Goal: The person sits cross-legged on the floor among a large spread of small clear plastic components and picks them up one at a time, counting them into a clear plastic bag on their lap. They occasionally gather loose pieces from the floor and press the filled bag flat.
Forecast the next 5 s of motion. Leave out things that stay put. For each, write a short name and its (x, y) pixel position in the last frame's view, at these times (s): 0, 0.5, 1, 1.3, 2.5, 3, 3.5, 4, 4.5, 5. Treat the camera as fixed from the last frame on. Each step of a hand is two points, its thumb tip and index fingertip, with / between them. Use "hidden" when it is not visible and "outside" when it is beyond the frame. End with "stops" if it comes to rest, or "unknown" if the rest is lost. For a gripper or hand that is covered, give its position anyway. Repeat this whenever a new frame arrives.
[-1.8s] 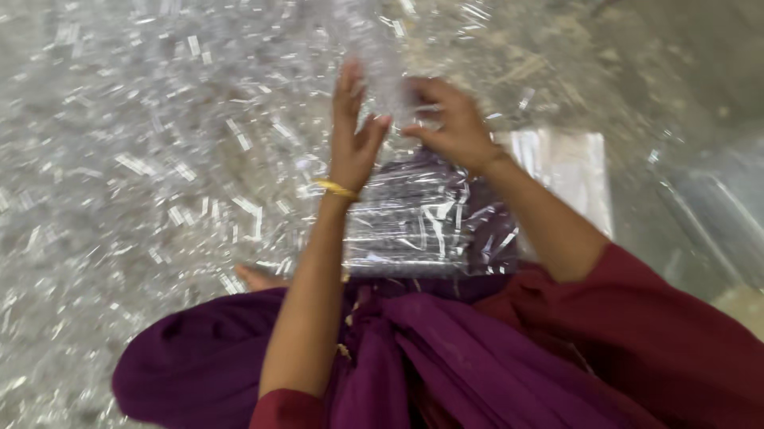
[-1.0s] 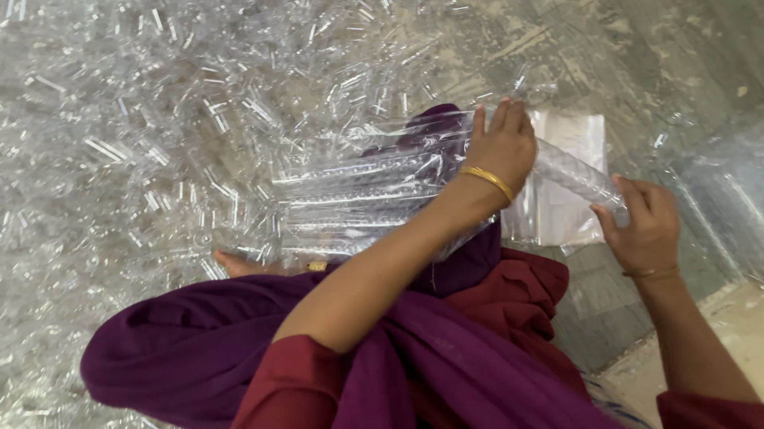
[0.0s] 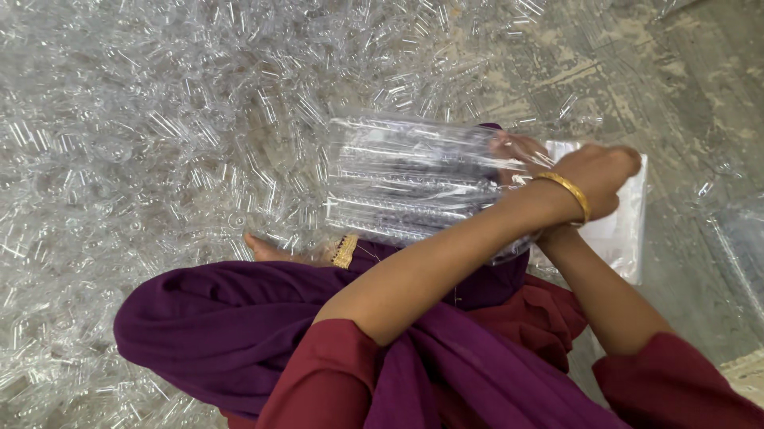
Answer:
clear plastic bag filled with stacks: (427, 181) (430, 164) (528, 58) outside outside outside outside outside outside hidden
clear plastic bag: hidden hidden hidden hidden hidden hidden hidden (568, 207) (467, 166) (429, 151)
left hand: (603, 182)/(623, 170) (546, 1)/outside outside (256, 417)/(301, 419) (605, 162)/(650, 113) (511, 165)/(524, 143) (509, 162)/(525, 146) (506, 164)/(518, 158) (409, 106)/(425, 129) (333, 140)/(340, 145)
right hand: (502, 169)/(492, 146) (577, 179)/(552, 192) (664, 189)/(667, 164) (744, 351)/(701, 319) outside unknown

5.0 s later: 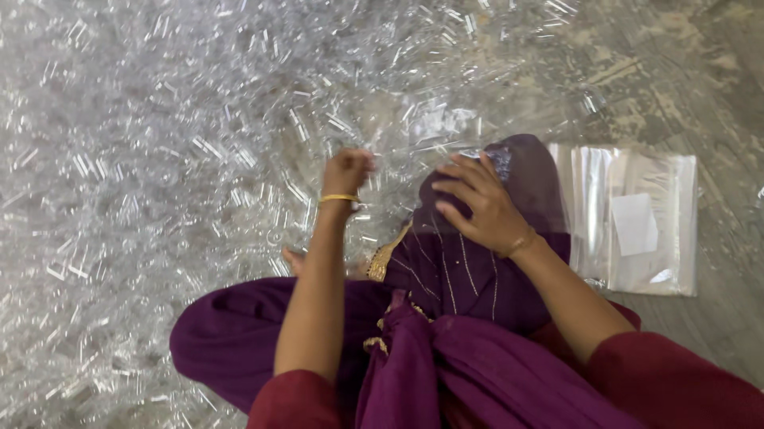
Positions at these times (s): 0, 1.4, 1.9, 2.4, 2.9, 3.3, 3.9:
clear plastic bag: (460, 161) (359, 143) (357, 151) (353, 111) (386, 115) (515, 196) (359, 321)
left hand: (361, 153)/(368, 157) (287, 192)/(276, 187) (279, 210)/(273, 182) (394, 217)/(376, 138) (452, 226)/(450, 142) (388, 160)/(398, 146) (275, 100)/(246, 65)
right hand: (440, 209)/(437, 190) (366, 157)/(366, 155) (390, 162)/(391, 155) (341, 145)/(305, 122) (338, 105)/(319, 91) (335, 99)/(333, 88) (317, 382)/(292, 380)

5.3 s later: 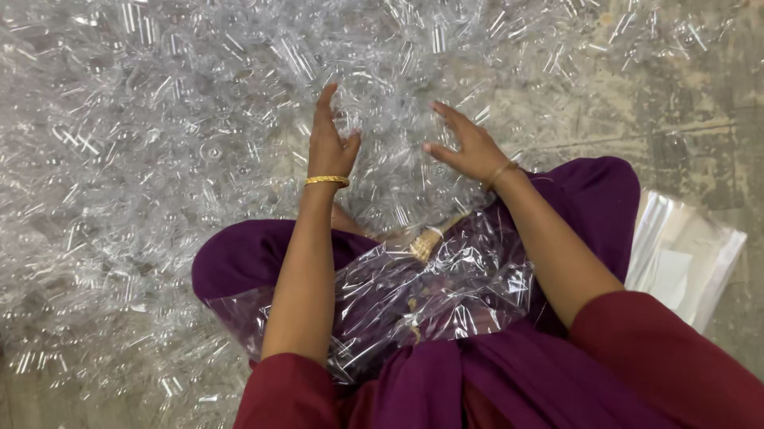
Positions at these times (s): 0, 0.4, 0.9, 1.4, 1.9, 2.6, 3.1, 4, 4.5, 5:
stack of clear plastic caps: (346, 122) (351, 144) (379, 149) (377, 158) (368, 154) (366, 139) (378, 113) (366, 101) (392, 115) (351, 52)
left hand: (357, 132)/(332, 86) (351, 133)/(351, 108) (401, 157)/(375, 115) (398, 169)/(376, 118) (382, 158)/(357, 111) (376, 159)/(354, 123) (360, 165)/(349, 120) (338, 162)/(325, 118) (341, 169)/(337, 127) (383, 127)/(361, 87)
right hand: (429, 152)/(436, 106) (471, 101)/(465, 121) (401, 127)/(393, 129) (431, 127)/(448, 87) (398, 106)/(403, 61) (391, 77)/(397, 74) (405, 74)/(389, 75) (413, 138)/(411, 117) (455, 71)/(439, 78) (391, 160)/(390, 125)

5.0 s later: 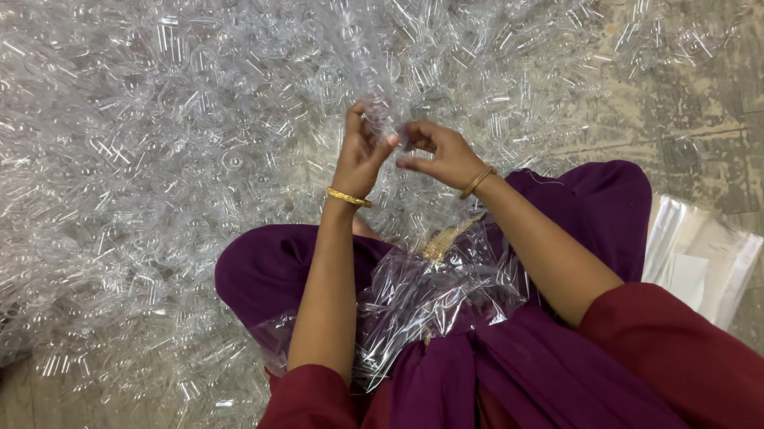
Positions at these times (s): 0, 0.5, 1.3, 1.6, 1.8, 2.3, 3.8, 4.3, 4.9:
clear plastic bag: (430, 292) (412, 295) (345, 101) (348, 64) (346, 85) (315, 66) (589, 278) (566, 263) (566, 263)
stack of clear plastic caps: (364, 66) (412, 63) (514, 65) (532, 74) (506, 78) (478, 116) (484, 250) (491, 259) (491, 259)
left hand: (396, 136)/(374, 99) (421, 225)/(410, 224) (448, 101)/(460, 77) (412, 142)/(419, 118) (411, 168)/(423, 156) (353, 93)/(366, 85) (622, 296)/(639, 271) (373, 210)/(359, 189) (425, 165)/(399, 134)
right hand: (402, 168)/(402, 134) (432, 139)/(457, 104) (504, 131)/(535, 97) (522, 145)/(552, 113) (502, 148)/(529, 116) (501, 177)/(521, 143) (622, 323)/(570, 280) (697, 181)/(708, 167) (517, 116)/(520, 116)

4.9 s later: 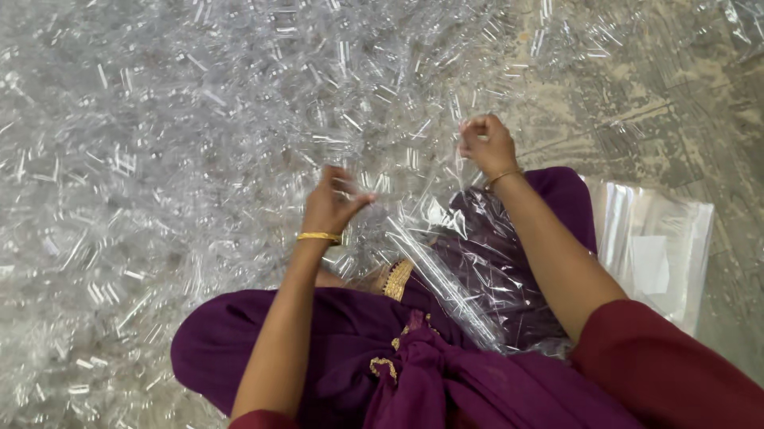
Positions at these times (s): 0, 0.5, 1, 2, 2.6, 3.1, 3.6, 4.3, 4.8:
stack of clear plastic caps: (351, 188) (400, 182) (402, 157) (431, 171) (425, 144) (412, 153) (383, 137) (377, 155) (334, 155)
left hand: (376, 197)/(345, 171) (405, 209)/(391, 166) (414, 169)/(396, 127) (444, 186)/(429, 158) (434, 163)/(416, 146) (416, 175)/(398, 152) (386, 172)/(365, 145) (351, 200)/(335, 166) (316, 206)/(296, 173)
right hand: (457, 131)/(461, 130) (421, 163)/(423, 164) (554, 101)/(547, 88) (632, 123)/(651, 112) (489, 158)/(475, 134) (493, 127)/(488, 101) (452, 93)/(466, 78) (406, 122)/(392, 121) (426, 91)/(424, 88)

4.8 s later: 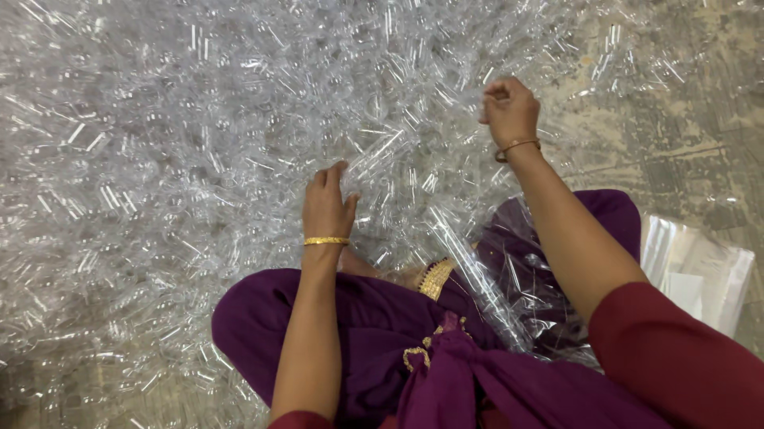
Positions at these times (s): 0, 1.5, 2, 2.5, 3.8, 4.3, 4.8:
clear plastic bag: (519, 280) (519, 280) (519, 280) (519, 280) (571, 246) (566, 239) (610, 260)
stack of clear plastic caps: (384, 149) (276, 102) (287, 121) (325, 104) (725, 194) (690, 312) (523, 248)
left hand: (357, 197)/(344, 161) (344, 160)/(319, 139) (344, 156)/(315, 138) (368, 163)/(351, 138) (647, 265)/(644, 238) (651, 261)/(686, 217) outside
right hand: (481, 100)/(480, 96) (432, 182)/(420, 148) (409, 163)/(407, 135) (389, 201)/(393, 170) (708, 286)/(757, 259) (738, 369)/outside (588, 308)/(590, 272)

